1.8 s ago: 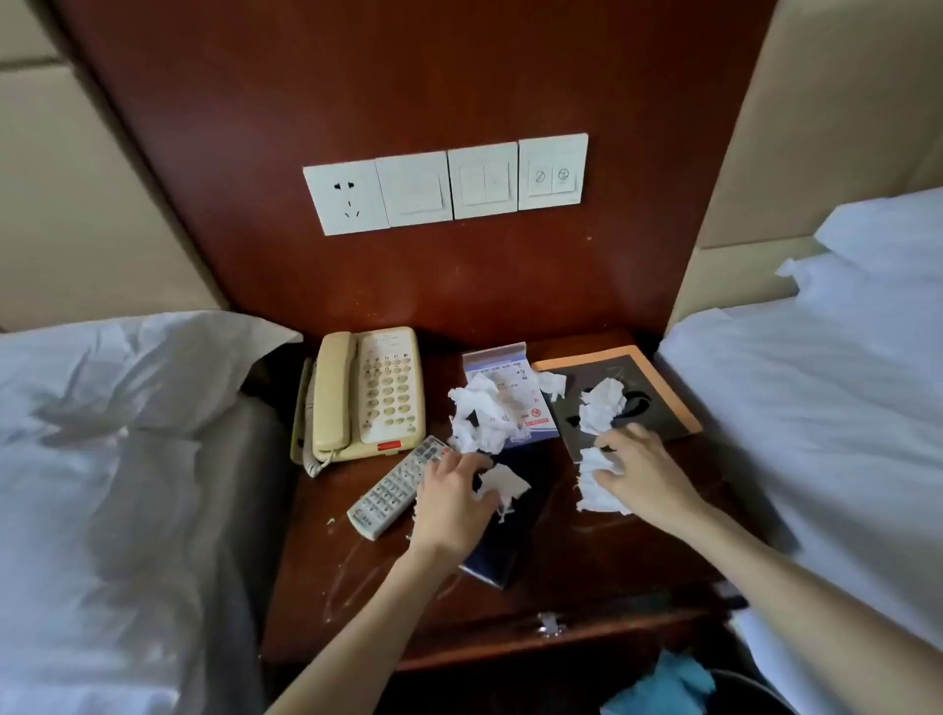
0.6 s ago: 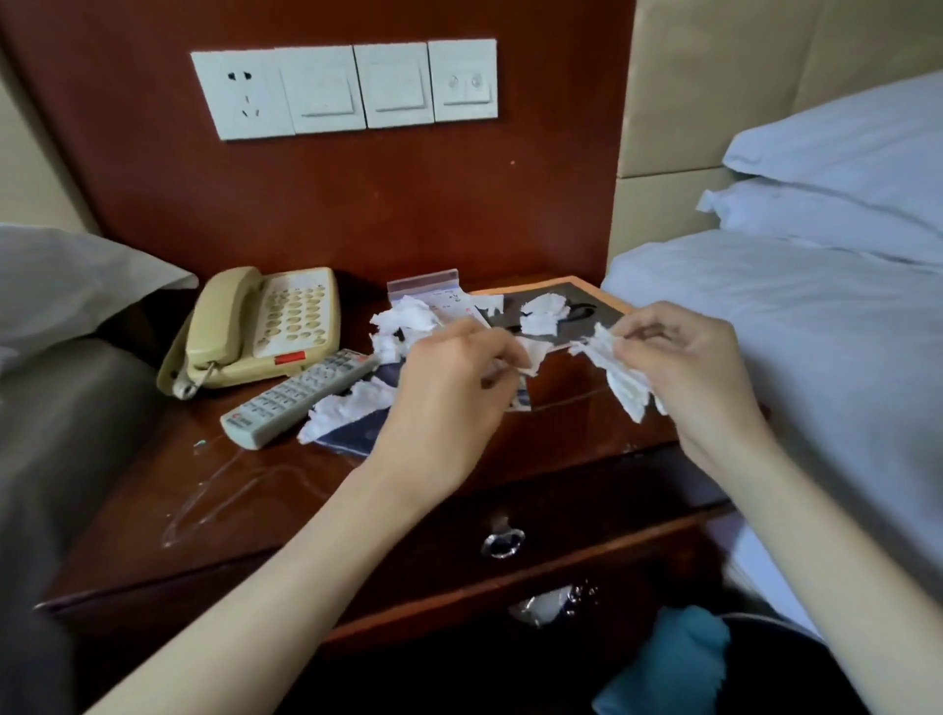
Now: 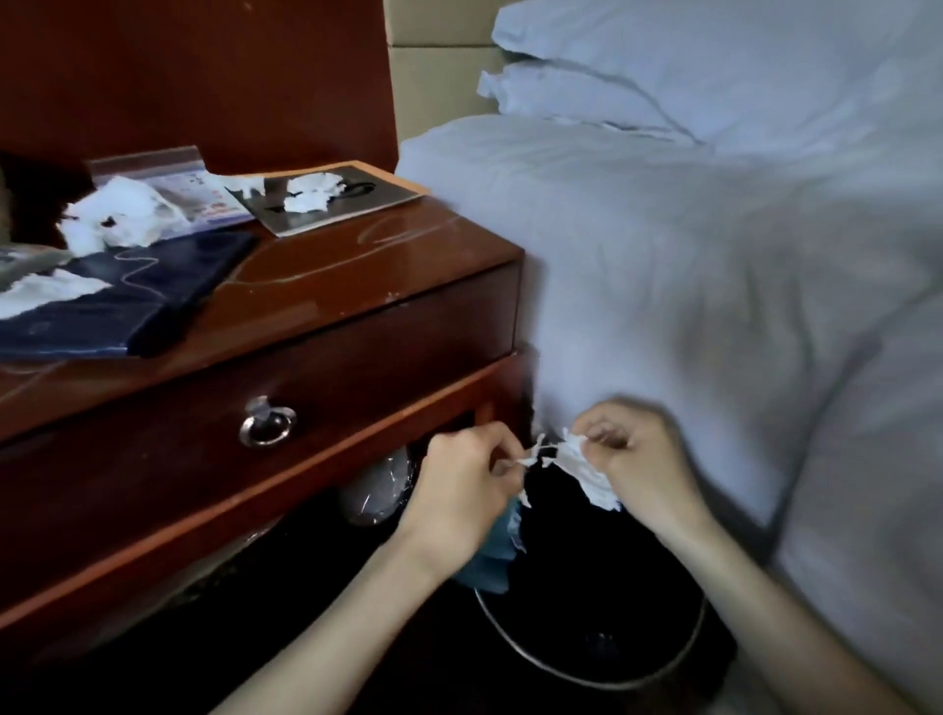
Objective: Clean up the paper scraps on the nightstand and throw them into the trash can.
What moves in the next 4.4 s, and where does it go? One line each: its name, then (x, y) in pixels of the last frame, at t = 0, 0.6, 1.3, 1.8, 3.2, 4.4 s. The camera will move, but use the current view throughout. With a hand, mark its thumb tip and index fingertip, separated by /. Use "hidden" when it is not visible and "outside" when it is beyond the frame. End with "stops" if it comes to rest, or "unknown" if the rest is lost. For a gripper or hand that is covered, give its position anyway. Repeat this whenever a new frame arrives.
crumpled white paper scrap: (584, 469) (552, 609) stops
long white paper scrap: (44, 290) (44, 290) (44, 290) (44, 290) (71, 296) (539, 560)
large crumpled white paper scrap: (121, 214) (121, 214) (121, 214) (121, 214) (118, 207) (584, 521)
left hand: (511, 466)/(523, 467) (508, 522)/(522, 511) (152, 284)/(169, 275) (15, 293)/(38, 245) (39, 242)/(73, 234) (544, 520)/(555, 520)
right hand: (588, 451)/(571, 438) (571, 505)/(561, 498) (288, 283)/(275, 275) (117, 210)/(91, 188) (142, 188)/(116, 168) (608, 525)/(585, 503)

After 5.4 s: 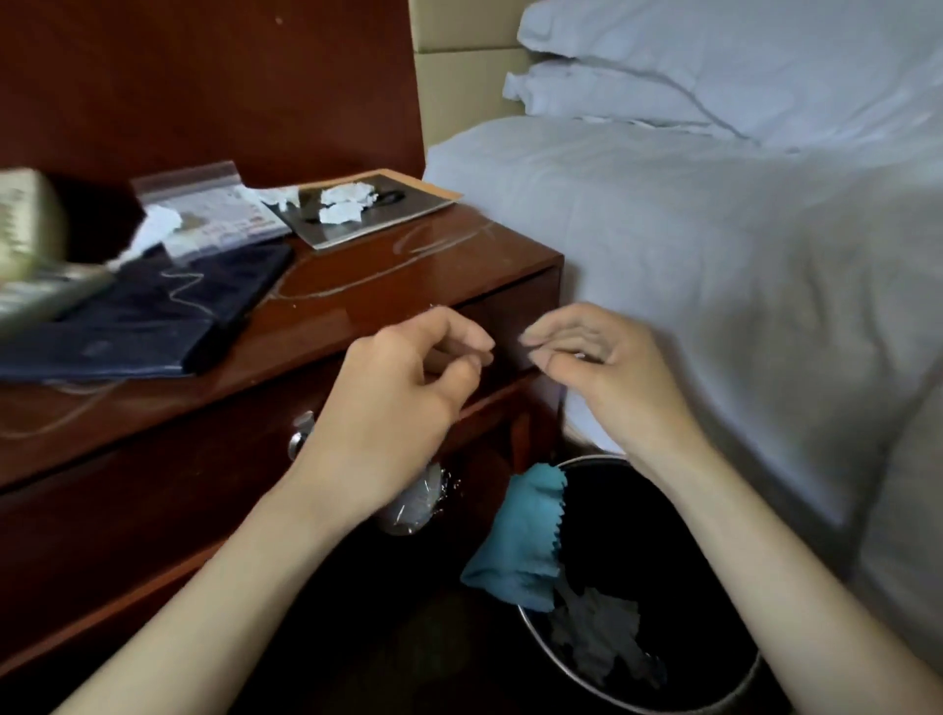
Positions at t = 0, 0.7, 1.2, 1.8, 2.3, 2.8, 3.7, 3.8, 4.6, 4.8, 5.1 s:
flat white paper scrap: (152, 230) (152, 230) (155, 229) (152, 222) (188, 170) (251, 178) (569, 351) (586, 393) hidden hidden hidden
crumpled white paper scrap: (346, 202) (346, 202) (342, 216) (341, 218) (342, 213) (361, 166) (615, 347) (630, 380) hidden hidden hidden
left hand: (475, 361)/(502, 350) (132, 206)/(146, 190) (161, 236)/(161, 218) (106, 213)/(152, 217) (122, 135)/(180, 151) (188, 150)/(243, 157) (547, 345)/(559, 345) (570, 382)/(575, 387) (564, 447)/(583, 438) (538, 390)/(562, 378) (419, 253)/(436, 242)
right hand: (531, 360)/(527, 342) (341, 176)/(322, 160) (332, 214)/(325, 214) (338, 210)/(329, 209) (344, 199)/(337, 200) (374, 147)/(351, 154) (629, 336)/(622, 319) (639, 375)/(626, 362) (600, 457)/(587, 456) (573, 394)/(566, 400) (498, 250)/(479, 241)

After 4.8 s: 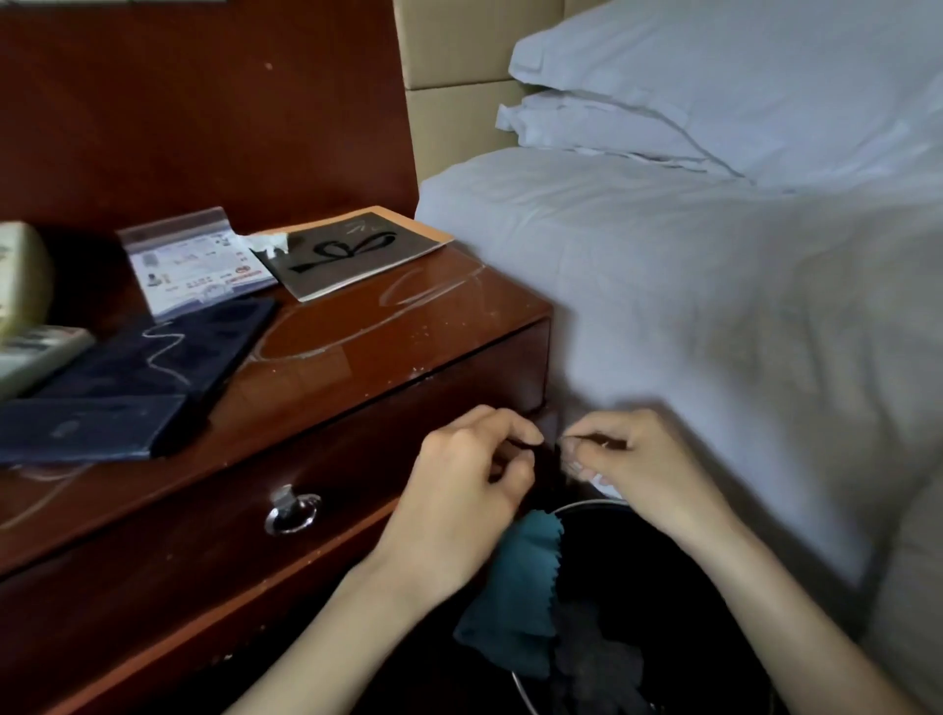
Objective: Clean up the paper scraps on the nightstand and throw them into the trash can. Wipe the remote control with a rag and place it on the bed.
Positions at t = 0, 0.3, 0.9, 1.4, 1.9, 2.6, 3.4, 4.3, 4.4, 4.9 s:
small torn white paper scrap: (267, 243) (267, 243) (267, 243) (266, 247) (303, 239) (575, 516) hidden hidden hidden hidden
teal rag: (514, 593) (514, 593) (514, 593) (514, 593) (514, 593) (514, 593) (520, 591) (445, 427) (406, 351) (220, 174)
left hand: (524, 453)/(548, 442) (396, 321)/(413, 310) (94, 282)/(113, 272) (65, 322)/(84, 300) (209, 295)/(231, 279) (394, 390)/(414, 371) (490, 679)/(504, 561) (425, 391)/(429, 384) (391, 306)/(389, 304) (238, 93)/(228, 106)
right hand: (564, 447)/(556, 458) (481, 310)/(459, 305) (273, 242)/(265, 229) (275, 235)/(260, 249) (330, 237)/(301, 236) (602, 514)/(586, 520) (555, 544)/(540, 537) (522, 421)/(495, 416) (520, 379)/(506, 390) (171, 216)/(205, 166)

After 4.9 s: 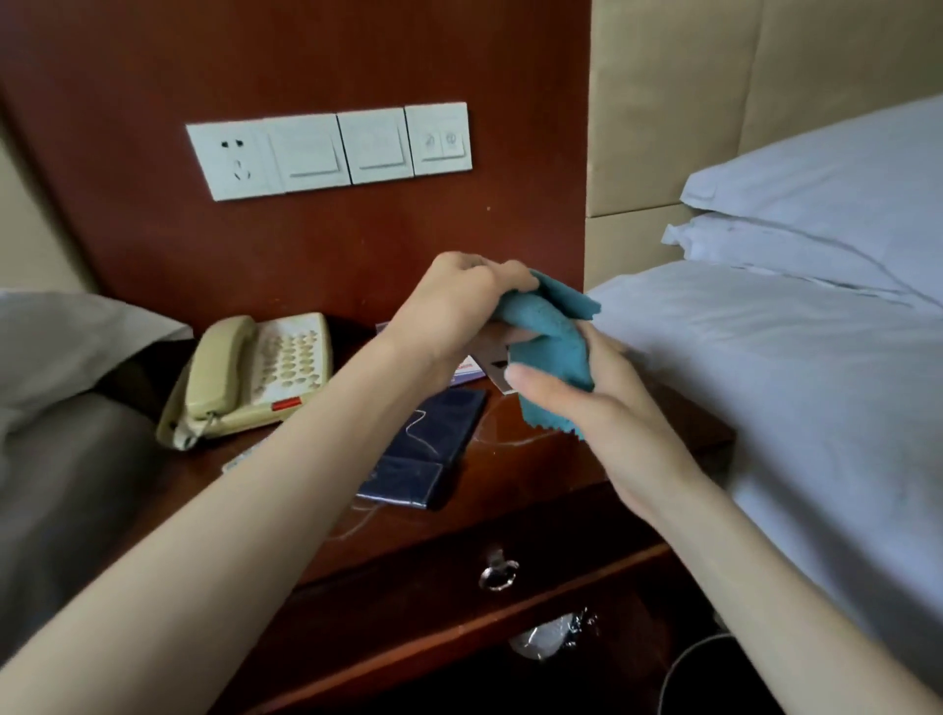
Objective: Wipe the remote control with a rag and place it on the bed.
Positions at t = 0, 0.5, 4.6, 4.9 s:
teal rag: (551, 351) (480, 341) hidden (306, 298)
grey remote control: (243, 458) (243, 458) hidden (67, 323)
left hand: (533, 278)/(532, 290) (381, 345)/(381, 357) unknown
right hand: (509, 368)/(512, 327) (487, 318)/(483, 310) unknown

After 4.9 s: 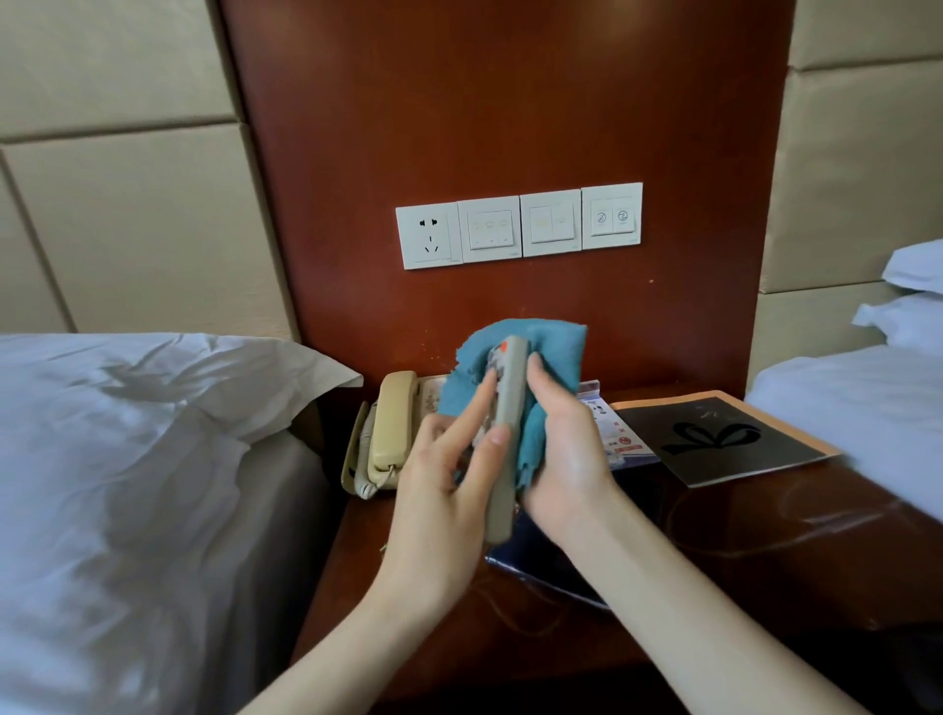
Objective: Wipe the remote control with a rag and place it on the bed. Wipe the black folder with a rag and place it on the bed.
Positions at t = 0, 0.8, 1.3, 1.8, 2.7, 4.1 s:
teal rag: (530, 376) (487, 435) (455, 454) (392, 441) (130, 490) (722, 464)
grey remote control: (504, 435) (439, 429) (393, 379) (228, 424) outside hidden
right hand: (527, 353)/(482, 365) (445, 404)/(427, 400) (425, 410)/(404, 411) (378, 397)/(367, 395) (115, 427)/(106, 427) (724, 415)/(706, 410)

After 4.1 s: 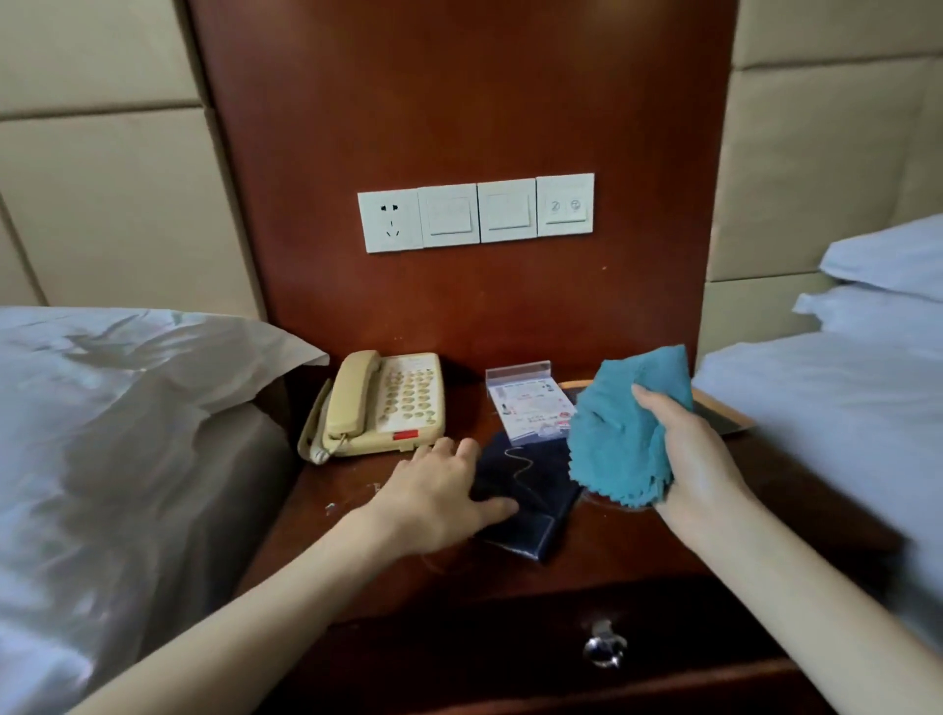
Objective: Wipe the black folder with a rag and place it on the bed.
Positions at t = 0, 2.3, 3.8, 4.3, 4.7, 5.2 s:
teal rag: (625, 427) (398, 340) hidden hidden (393, 437) (510, 338)
black folder: (523, 494) (337, 393) hidden hidden hidden (424, 412)
left hand: (517, 504)/(477, 462) (302, 372)/(386, 345) unknown
right hand: (626, 384)/(616, 380) (368, 344)/(362, 336) unknown

